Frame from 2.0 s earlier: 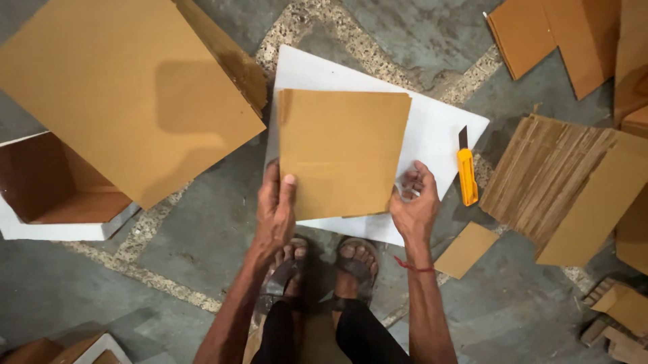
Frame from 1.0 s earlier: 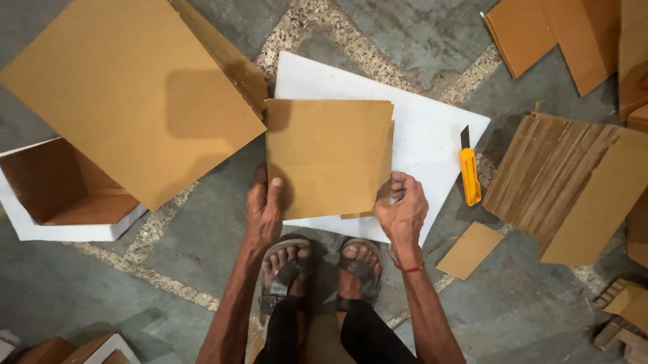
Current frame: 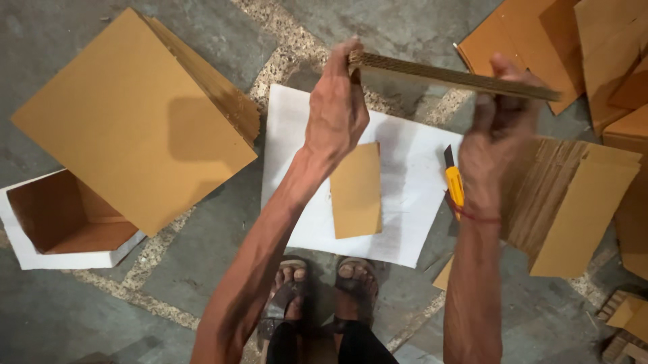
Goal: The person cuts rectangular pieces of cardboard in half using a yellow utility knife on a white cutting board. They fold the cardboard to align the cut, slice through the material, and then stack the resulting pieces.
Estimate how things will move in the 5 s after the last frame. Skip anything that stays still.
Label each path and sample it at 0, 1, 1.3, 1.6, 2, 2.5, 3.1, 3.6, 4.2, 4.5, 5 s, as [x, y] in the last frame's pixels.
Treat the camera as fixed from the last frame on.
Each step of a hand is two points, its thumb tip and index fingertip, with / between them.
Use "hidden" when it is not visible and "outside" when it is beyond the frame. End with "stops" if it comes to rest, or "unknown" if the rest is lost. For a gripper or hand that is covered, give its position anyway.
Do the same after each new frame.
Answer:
stack of square cardboard sheets: [454, 77] [433, 75] [433, 59] [373, 139] [348, 137] [351, 163] [374, 175] stops
narrow rectangular cardboard piece: [355, 190] [355, 190] [355, 190] [355, 190] [355, 221] [465, 242] [342, 176] [337, 176] stops
left hand: [347, 82]/[353, 42] [350, 79]/[353, 44] [347, 92]/[346, 72] [316, 169]/[322, 160] [293, 172]/[307, 170] [304, 193]/[312, 185] [313, 204]/[320, 191] stops
right hand: [480, 89]/[503, 73] [451, 98]/[452, 73] [464, 110]/[462, 97] [425, 169]/[413, 152] [353, 225]/[392, 199] [447, 273]/[461, 256] [360, 203]/[373, 177] [355, 203]/[367, 178] stops

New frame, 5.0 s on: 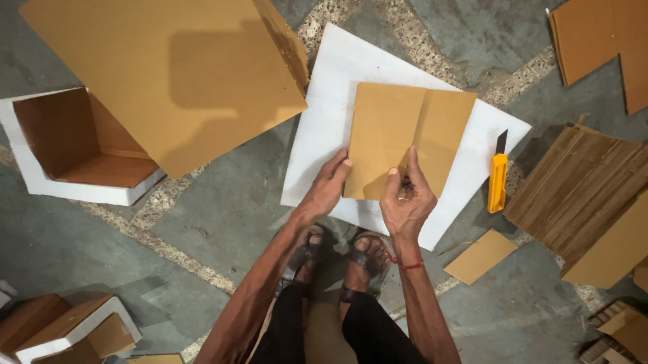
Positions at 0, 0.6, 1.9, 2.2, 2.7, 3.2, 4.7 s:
left hand: [349, 161]/[363, 150] [354, 160]/[355, 152] [347, 157]/[342, 124] [350, 157]/[344, 128] [349, 158]/[345, 130] [349, 154]/[345, 126] [349, 158]/[348, 133]
right hand: [395, 172]/[414, 147] [394, 174]/[409, 146] [409, 167]/[459, 142] [409, 167]/[457, 143] [410, 167]/[457, 140] [384, 178]/[403, 162] [391, 175]/[404, 160]

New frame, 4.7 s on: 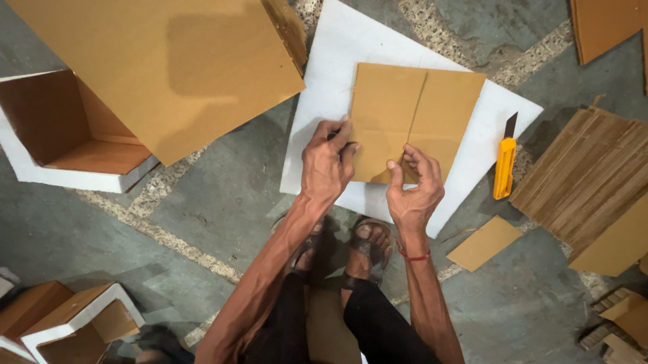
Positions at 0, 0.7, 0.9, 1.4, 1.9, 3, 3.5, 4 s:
left hand: [352, 145]/[351, 118] [351, 146]/[351, 122] [351, 147]/[352, 122] [350, 148]/[352, 123] [351, 150]/[367, 95] [377, 159]/[386, 88] [364, 156]/[384, 88] [370, 158]/[384, 89]
right hand: [395, 163]/[408, 147] [395, 164]/[408, 148] [394, 165]/[407, 149] [394, 164]/[407, 149] [393, 166]/[405, 150] [393, 167]/[412, 128] stops

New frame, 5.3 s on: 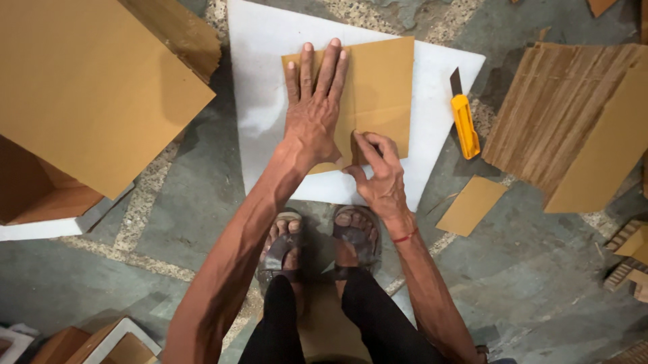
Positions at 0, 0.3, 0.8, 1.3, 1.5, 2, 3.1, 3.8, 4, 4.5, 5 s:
yellow utility knife: [463, 116] [463, 116] [456, 112] [373, 118] [363, 96] [359, 82] [361, 125] [364, 194] [369, 199] [360, 92] [352, 77]
left hand: [335, 161]/[337, 56] [336, 157]/[340, 54] [339, 161]/[335, 52] [340, 147]/[334, 53] [344, 138]/[334, 52] [336, 146]/[333, 53] [332, 147]/[333, 51] [334, 150]/[333, 50] [335, 151]/[334, 52] [345, 118]/[333, 52] [335, 154]/[334, 51]
right hand: [348, 170]/[356, 134] [389, 151]/[405, 127] [450, 127]/[469, 97] [369, 130]/[384, 101] [360, 114]/[372, 86] [357, 97]/[367, 89] [357, 135]/[367, 136] [362, 205]/[370, 203] [368, 211]/[377, 204] [354, 104]/[363, 96] [348, 91]/[359, 90]

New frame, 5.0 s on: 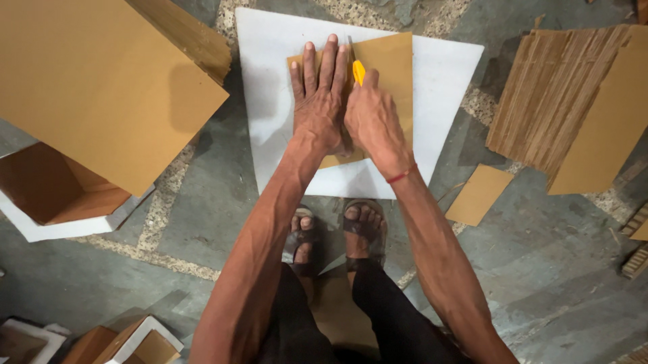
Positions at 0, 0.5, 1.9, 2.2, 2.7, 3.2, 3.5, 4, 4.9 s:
yellow utility knife: [358, 73] [363, 101] [363, 77] [357, 71] [365, 129] [374, 200] [385, 122] [358, 78] [371, 185]
left hand: [344, 150]/[339, 48] [347, 131]/[338, 45] [343, 135]/[338, 50] [343, 144]/[335, 48] [339, 143]/[335, 52] [344, 149]/[337, 47] [342, 148]/[337, 51] [341, 124]/[335, 39] [340, 144]/[337, 45]
right hand: [355, 87]/[365, 85] [359, 114]/[369, 109] [357, 88]/[367, 84] [352, 84]/[363, 82] [364, 144]/[371, 138] [373, 208]/[382, 203] [378, 138]/[389, 125] [352, 89]/[363, 88] [369, 198]/[376, 193]

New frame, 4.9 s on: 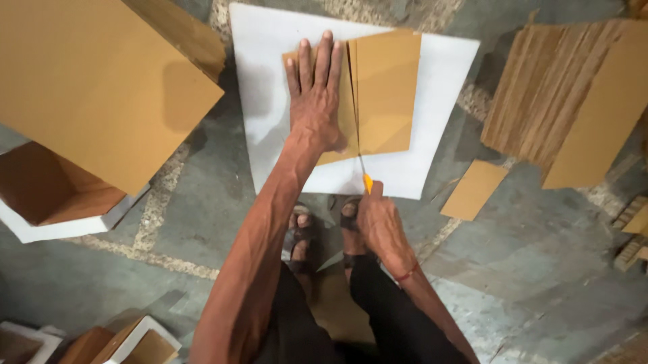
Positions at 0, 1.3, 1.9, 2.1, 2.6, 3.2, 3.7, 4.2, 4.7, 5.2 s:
yellow utility knife: [368, 183] [355, 99] [363, 180] [364, 182] [377, 166] [360, 112] [369, 191] [429, 120] [402, 131] [444, 116]
left hand: [337, 142]/[333, 43] [342, 135]/[330, 41] [338, 145]/[332, 43] [338, 143]/[333, 42] [341, 146]/[333, 45] [344, 128]/[334, 40] [338, 143]/[335, 42] [339, 149]/[336, 45] [339, 147]/[337, 44] [338, 143]/[337, 44]
right hand: [365, 196]/[373, 190] [355, 112]/[363, 109] [360, 190]/[366, 181] [357, 194]/[365, 185] [370, 176]/[378, 164] [356, 123]/[367, 121] [366, 201]/[372, 195] [412, 123]/[450, 98] [392, 113]/[425, 73] [429, 112]/[469, 79]

